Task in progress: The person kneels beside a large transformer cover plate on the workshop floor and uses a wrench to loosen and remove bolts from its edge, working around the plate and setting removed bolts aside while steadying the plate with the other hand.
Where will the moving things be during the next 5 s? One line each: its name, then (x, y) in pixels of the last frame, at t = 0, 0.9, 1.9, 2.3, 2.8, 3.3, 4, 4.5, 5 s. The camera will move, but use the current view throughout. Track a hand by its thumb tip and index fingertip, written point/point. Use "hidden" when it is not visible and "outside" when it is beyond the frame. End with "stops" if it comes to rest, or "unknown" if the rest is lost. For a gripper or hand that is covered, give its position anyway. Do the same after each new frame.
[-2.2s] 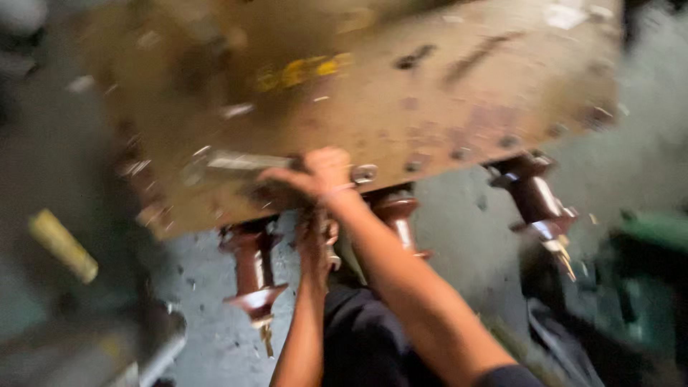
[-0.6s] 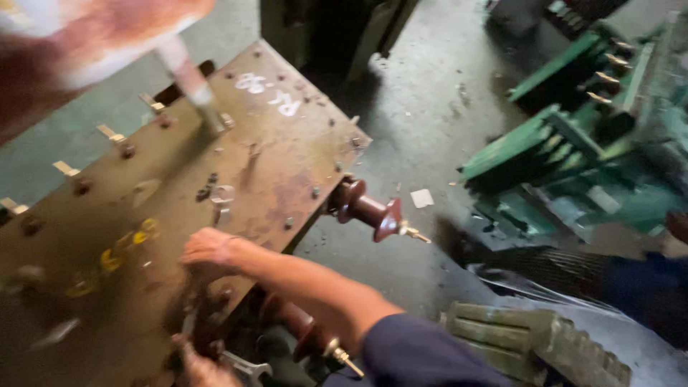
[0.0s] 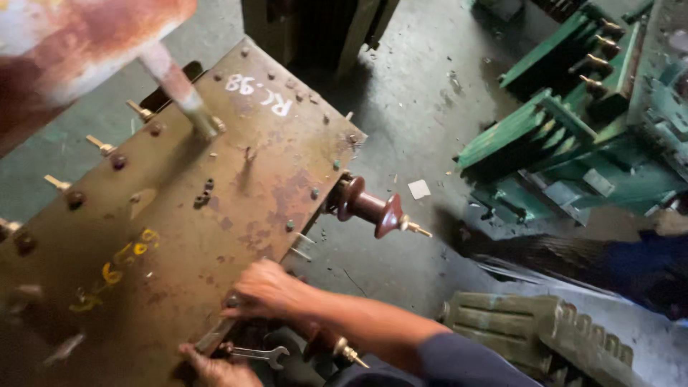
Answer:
long ring spanner: (234, 309) (250, 251) (278, 303) (263, 281) (255, 283) (248, 237) (370, 240) (197, 291) (187, 286)
open-ended wrench: (253, 354) (260, 339) hidden hidden hidden hidden (369, 254) (202, 299) (190, 293)
small dark nut: (205, 195) (205, 195) (205, 195) (205, 195) (205, 195) (205, 195) (195, 181) hidden hidden
left hand: (192, 344)/(215, 332) (198, 320)/(200, 323) (194, 312)/(206, 314) (200, 309)/(210, 309) (199, 308)/(206, 310) (227, 328)/(234, 319) (201, 172)/(190, 173) (213, 345)/(208, 331) (217, 311)/(209, 310)
right hand: (232, 325)/(239, 308) (241, 274)/(255, 255) (263, 291)/(269, 282) (255, 279)/(240, 280) (238, 298)/(235, 288) (252, 267)/(272, 253) (362, 263)/(376, 263) (207, 317)/(221, 295) (198, 318)/(214, 290)

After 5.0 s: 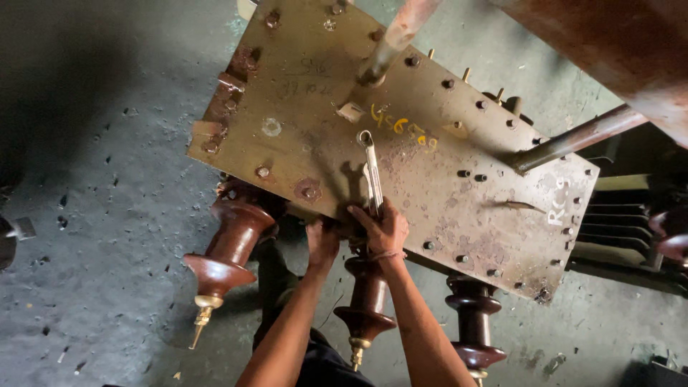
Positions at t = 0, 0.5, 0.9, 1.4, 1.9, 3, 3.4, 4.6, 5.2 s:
long ring spanner: (376, 193) (378, 194) (379, 194) (379, 194) (380, 194) (381, 191) (381, 192) (367, 289) (423, 226)
open-ended wrench: (370, 198) (370, 197) (372, 196) (371, 196) (374, 197) (373, 196) (373, 197) (338, 254) (318, 254)
left hand: (340, 218)/(341, 211) (345, 219)/(346, 213) (345, 221)/(346, 212) (351, 221)/(350, 215) (345, 213)/(349, 206) (359, 210)/(370, 207) (352, 224)/(360, 215) (342, 249)/(341, 242) (337, 222)/(340, 222)
right hand: (351, 210)/(373, 216) (352, 210)/(373, 215) (352, 210)/(370, 208) (353, 210)/(374, 214) (352, 211)/(375, 215) (355, 211)/(367, 206) (354, 211)/(371, 206) (355, 303)/(357, 311) (407, 226)/(427, 237)

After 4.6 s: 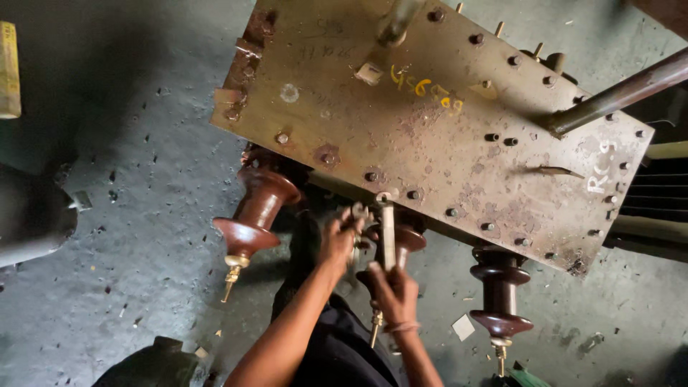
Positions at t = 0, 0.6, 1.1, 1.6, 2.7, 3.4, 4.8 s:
long ring spanner: (389, 258) (447, 195) (397, 242) (447, 178) (424, 217) (403, 123) (410, 119)
open-ended wrench: (360, 224) (341, 224) (372, 226) hidden hidden hidden hidden
left hand: (364, 219)/(364, 212) (359, 192)/(362, 193) (363, 195)/(368, 194) (365, 185)/(362, 189) (357, 181)/(352, 185) (358, 193)/(353, 196) (347, 171)/(341, 180)
right hand: (377, 271)/(380, 279) (430, 194)/(451, 206) (403, 229)/(405, 232) (420, 192)/(443, 182) (422, 201)/(438, 221) (402, 154)/(425, 121) (404, 143)/(416, 117)

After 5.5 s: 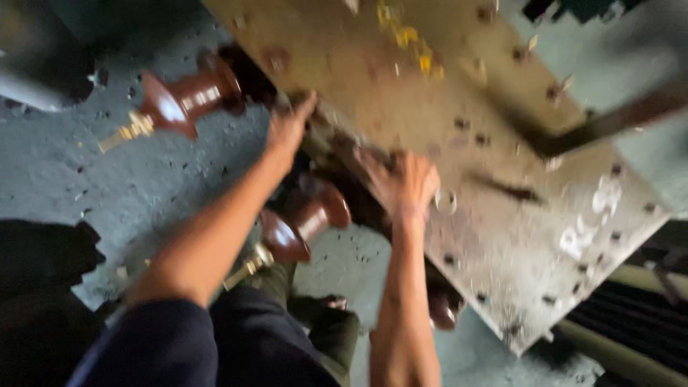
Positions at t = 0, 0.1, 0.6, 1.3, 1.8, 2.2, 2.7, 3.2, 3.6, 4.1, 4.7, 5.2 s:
long ring spanner: (378, 153) (383, 161) (404, 100) (384, 65) (404, 133) (421, 155) (398, 218) (407, 205) (421, 225) (444, 207) (370, 240) (374, 239)
open-ended wrench: hidden hidden hidden hidden hidden (311, 237) (321, 238) (298, 221) (311, 201) hidden hidden hidden
left hand: (314, 91)/(287, 96) (318, 112)/(314, 110) (331, 139)/(315, 163) (301, 101)/(298, 94) (322, 153)/(319, 155) (340, 202)/(338, 199) (339, 197)/(339, 192) (329, 188)/(333, 191) (336, 191)/(340, 193) (350, 188)/(353, 182) (357, 175)/(340, 176) (353, 173)/(337, 175)
right hand: (359, 164)/(391, 174) (366, 165)/(398, 181) (385, 119)/(417, 95) (362, 95)/(406, 81) (377, 142)/(410, 134) (403, 156)/(428, 173) (385, 208)/(399, 229) (396, 195)/(404, 218) (426, 213)/(416, 234) (423, 209)/(450, 223) (381, 213)/(380, 230) (362, 234)/(371, 254)

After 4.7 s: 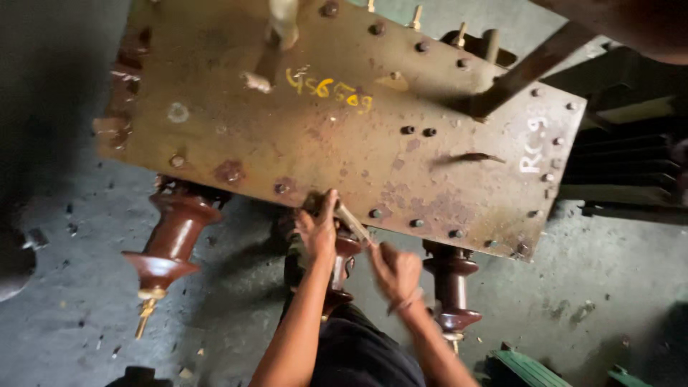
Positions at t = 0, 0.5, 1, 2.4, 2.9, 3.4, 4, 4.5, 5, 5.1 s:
long ring spanner: (376, 249) (374, 239) (374, 235) (379, 215) (387, 176) (348, 284) (401, 209) (381, 137) (391, 157) (391, 156)
left hand: (331, 197)/(314, 201) (326, 197)/(311, 201) (321, 197)/(309, 196) (312, 190)/(292, 177) (319, 195)/(299, 188) (312, 178)/(296, 169) (321, 194)/(313, 196) (336, 199)/(329, 205) (329, 205)/(321, 210) (327, 203)/(320, 208)
right hand: (373, 225)/(378, 235) (364, 243)/(379, 250) (368, 233)/(381, 240) (363, 231)/(388, 220) (380, 190)/(404, 176) (330, 280)/(375, 255) (379, 201)/(401, 210) (364, 173)/(384, 146) (382, 167)/(407, 147) (381, 169)/(406, 149)

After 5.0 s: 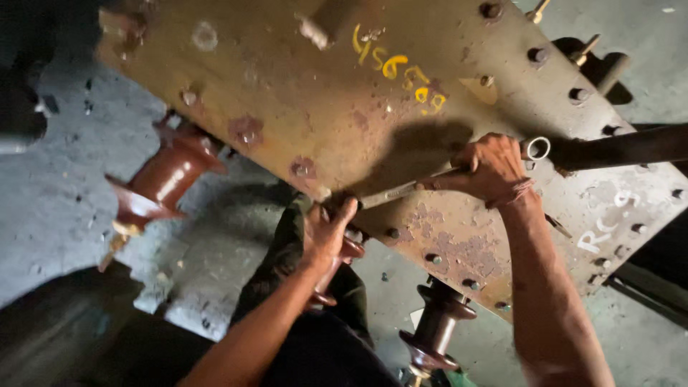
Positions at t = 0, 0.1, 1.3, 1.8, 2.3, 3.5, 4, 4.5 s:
long ring spanner: (443, 177) (442, 176) (354, 249) (330, 270) (284, 236) (280, 199) (277, 211) (276, 221)
open-ended wrench: hidden hidden (365, 274) (362, 280) (403, 305) (390, 280) (397, 241) (391, 254)
left hand: (353, 203)/(343, 201) (352, 200)/(342, 198) (351, 237)/(355, 231) (332, 220)/(308, 209) (337, 192)/(338, 194) (332, 199)/(335, 186) (284, 213)/(271, 214) (280, 225)/(263, 239)
right hand: (428, 186)/(466, 173) (426, 187)/(462, 174) (371, 278)/(383, 259) (349, 300)/(349, 293) (392, 315)/(389, 312) (390, 283)/(387, 299) (398, 245)/(402, 261) (385, 249)/(382, 262)

